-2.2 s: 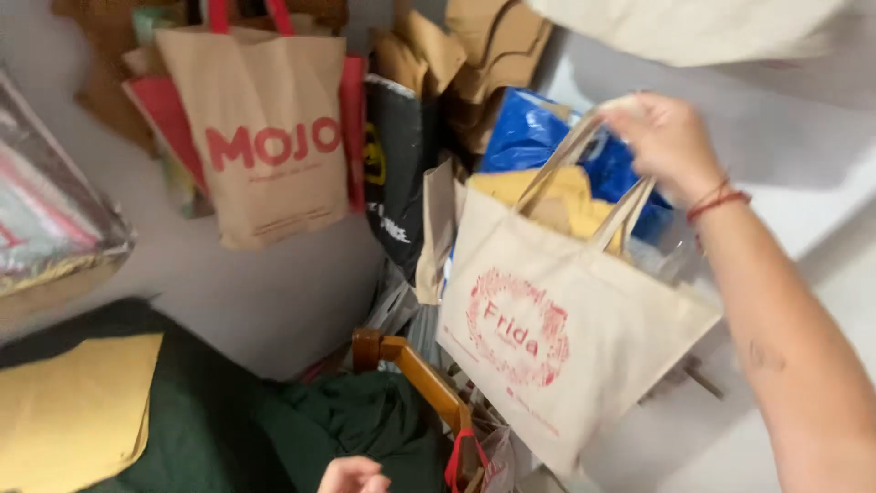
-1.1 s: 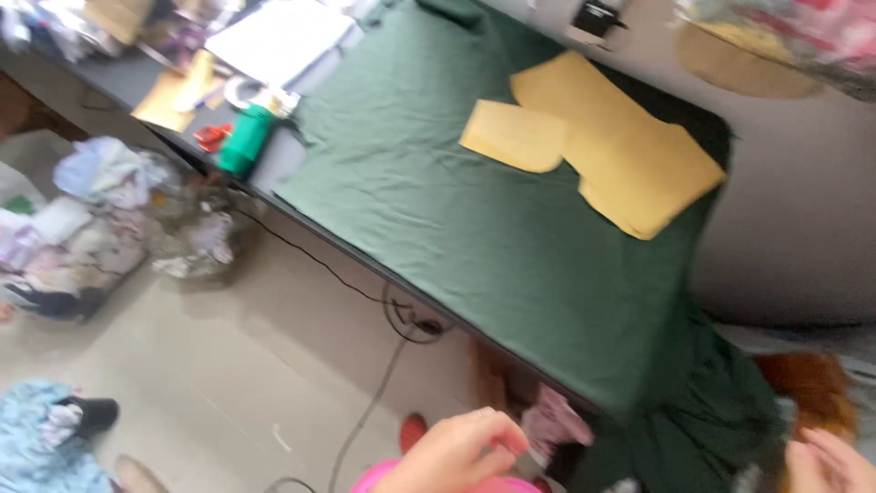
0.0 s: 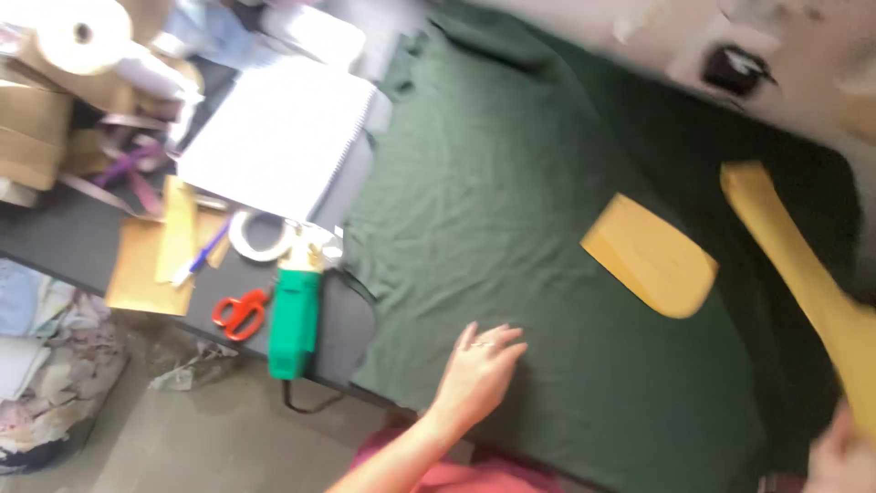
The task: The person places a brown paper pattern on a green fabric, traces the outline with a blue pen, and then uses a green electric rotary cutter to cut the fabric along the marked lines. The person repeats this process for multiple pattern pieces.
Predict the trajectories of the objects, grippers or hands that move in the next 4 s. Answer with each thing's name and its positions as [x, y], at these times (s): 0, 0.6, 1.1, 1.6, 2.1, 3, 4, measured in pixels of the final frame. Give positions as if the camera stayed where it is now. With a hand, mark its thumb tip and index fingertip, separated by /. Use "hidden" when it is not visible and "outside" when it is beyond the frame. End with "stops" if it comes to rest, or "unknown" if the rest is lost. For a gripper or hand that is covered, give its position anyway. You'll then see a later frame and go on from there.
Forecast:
large brown paper pattern with white label: hidden hidden [523, 359] [522, 361] [518, 356] [544, 324] [534, 361]
large plain brown paper pattern: [810, 288] [636, 371] [536, 359] [532, 351] [726, 315] [749, 271] [749, 271]
left hand: [501, 362]/[521, 346] [427, 266]/[421, 241] [407, 351]/[397, 328] [393, 321]/[391, 314] [395, 324]/[392, 317] [417, 282]/[412, 279] [394, 371]/[388, 358]
right hand: [841, 404]/[840, 400] [684, 456]/[698, 447] [647, 429]/[651, 435] [654, 435]/[660, 430] [779, 438]/[797, 437] [665, 349]/[672, 348] [645, 430]/[666, 417]

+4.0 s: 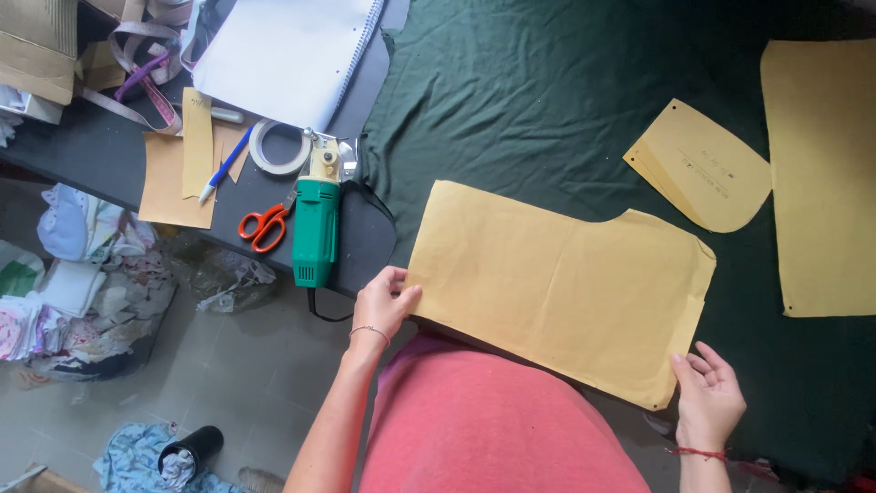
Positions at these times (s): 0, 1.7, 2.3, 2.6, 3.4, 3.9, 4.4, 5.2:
large brown paper pattern with white label: [561, 285] [650, 179] [485, 177] [496, 164] [488, 169] [478, 159] [639, 149] [529, 193]
left hand: [416, 290]/[410, 279] [357, 175]/[341, 174] [370, 190]/[357, 163] [391, 186]/[367, 155] [537, 304]/[550, 227] [544, 270]/[565, 244] [460, 215]/[462, 197] [388, 169]/[383, 151]
right hand: [676, 357]/[700, 346] [743, 46]/[709, 32] [427, 103]/[417, 99] [500, 121]/[498, 89] [578, 244]/[598, 222] [605, 235]/[605, 219] [622, 267]/[624, 244] [637, 251]/[662, 239]

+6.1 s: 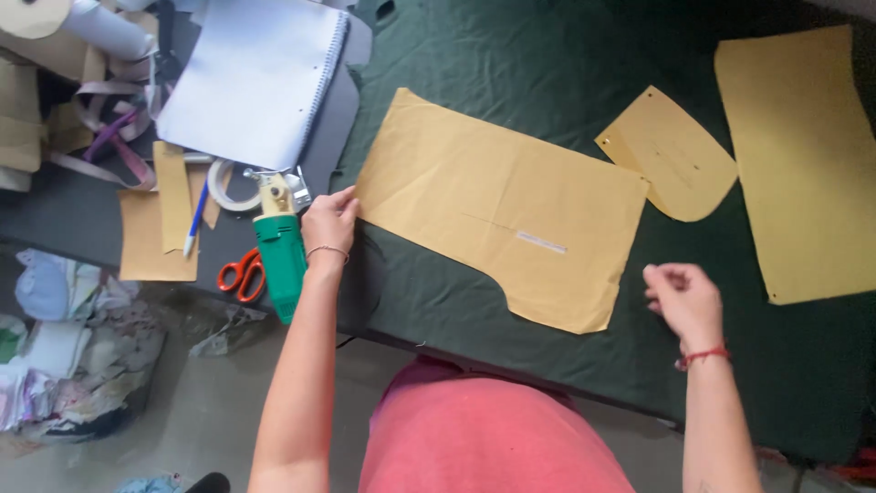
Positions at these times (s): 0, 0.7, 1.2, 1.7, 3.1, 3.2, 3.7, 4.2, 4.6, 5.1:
large brown paper pattern with white label: [504, 208] [557, 269] [548, 268] [548, 268] [558, 290] [563, 291] [558, 287] [562, 296] [554, 292] [578, 299]
small rounded brown paper pattern: [668, 153] [668, 153] [668, 153] [668, 153] [668, 153] [668, 153] [668, 153] [672, 151] [565, 147] [410, 194]
left hand: [356, 202]/[355, 189] [404, 286]/[403, 283] [407, 288]/[404, 281] [406, 290]/[401, 273] [409, 297]/[405, 286] [407, 309]/[405, 301] [406, 317]/[402, 321] [420, 322]/[408, 317] [392, 309]/[390, 306] [406, 305]/[406, 296]
right hand: [657, 271]/[664, 270] [670, 342]/[688, 326] [665, 328]/[678, 326] [677, 332]/[683, 328] [685, 286]/[697, 295] [685, 286]/[693, 290] [691, 286]/[700, 283] [698, 198]/[747, 194] [601, 193]/[605, 193] [464, 219]/[472, 213]

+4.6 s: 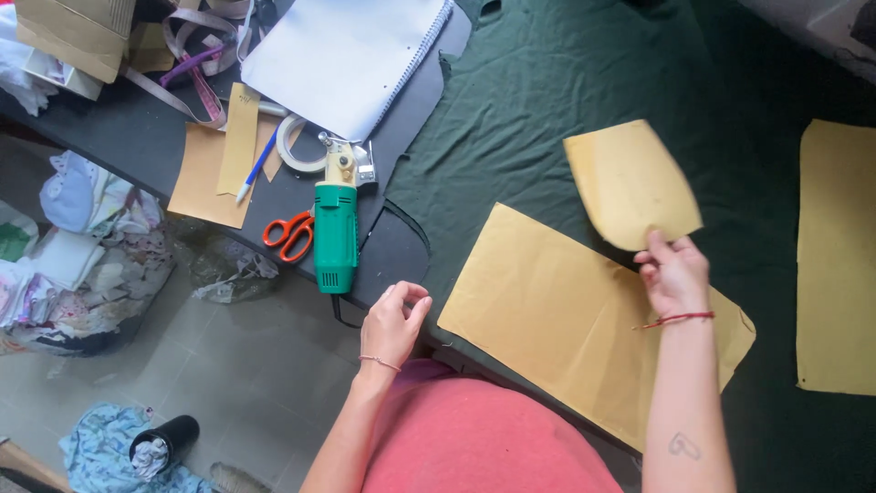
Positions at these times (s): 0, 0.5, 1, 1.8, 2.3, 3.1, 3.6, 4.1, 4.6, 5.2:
large brown paper pattern with white label: [582, 322] [605, 335] [597, 332] [623, 339] [625, 338] [617, 336] stops
small rounded brown paper pattern: [632, 183] [469, 193] [464, 186] stops
left hand: [430, 302]/[427, 299] [442, 302]/[442, 292] [451, 318]/[451, 302] [475, 347]/[475, 330] [474, 340]/[475, 334] stops
right hand: [654, 236]/[657, 237] [515, 230]/[522, 225] [706, 351]/[736, 345] [727, 416]/[742, 416] [725, 414]/[741, 414] stops

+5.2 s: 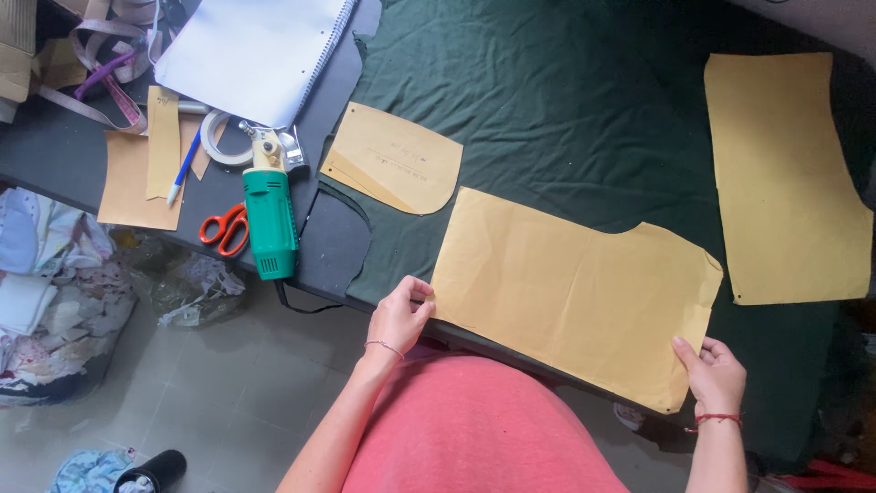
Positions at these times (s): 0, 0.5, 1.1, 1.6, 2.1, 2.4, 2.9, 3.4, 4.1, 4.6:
large brown paper pattern with white label: [572, 290] [573, 292] [563, 289] [545, 281] [537, 282] [528, 274] [517, 269] [519, 269] [523, 275] [527, 263]
small rounded brown paper pattern: [393, 157] [393, 157] [396, 151] [395, 123] [403, 68] stops
left hand: [428, 307]/[430, 299] [426, 305]/[425, 285] [409, 190]/[422, 151] [428, 191]/[440, 169] [440, 193]/[459, 192] [419, 298]/[427, 297] [387, 295]/[375, 285] [385, 285]/[371, 278] [470, 296]/[464, 257] [288, 222]/[294, 214]
right hand: [675, 343]/[687, 341] [675, 342]/[687, 341] [659, 336]/[670, 333] [644, 329]/[653, 320] [633, 324]/[648, 319] [643, 331]/[656, 323] [639, 336]/[655, 324] [635, 340]/[648, 332] [650, 257]/[675, 234] [557, 212]/[579, 183]

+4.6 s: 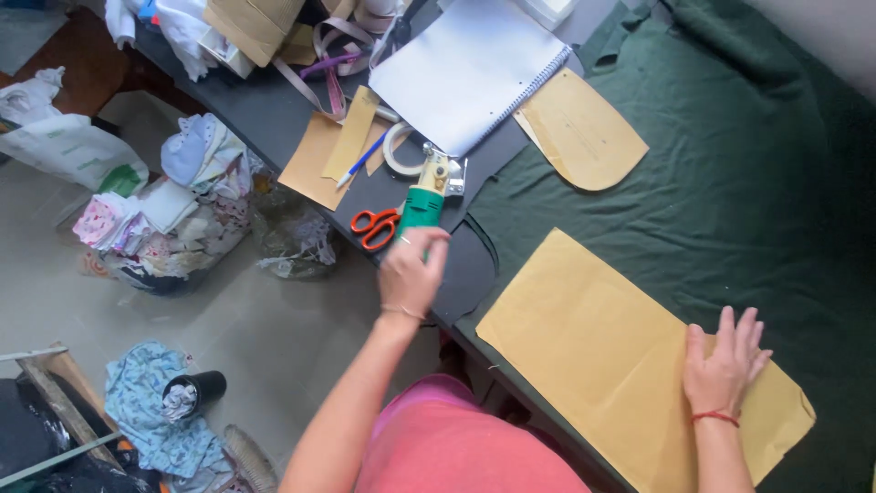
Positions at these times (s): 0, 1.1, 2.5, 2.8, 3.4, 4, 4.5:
blue pen with white cap: [361, 160] [599, 292] [800, 454] outside outside [836, 445] [794, 376]
left hand: [437, 244]/[445, 239] [544, 402]/[551, 345] [750, 454]/[818, 412] [757, 441]/[810, 408] outside/[767, 459] [709, 420]/[761, 380] [715, 436]/[762, 369]
right hand: [692, 329]/[727, 309] [562, 278]/[558, 269] [836, 442]/[848, 429] [789, 483]/[799, 469] outside [820, 406]/[826, 401] [784, 354]/[785, 350]

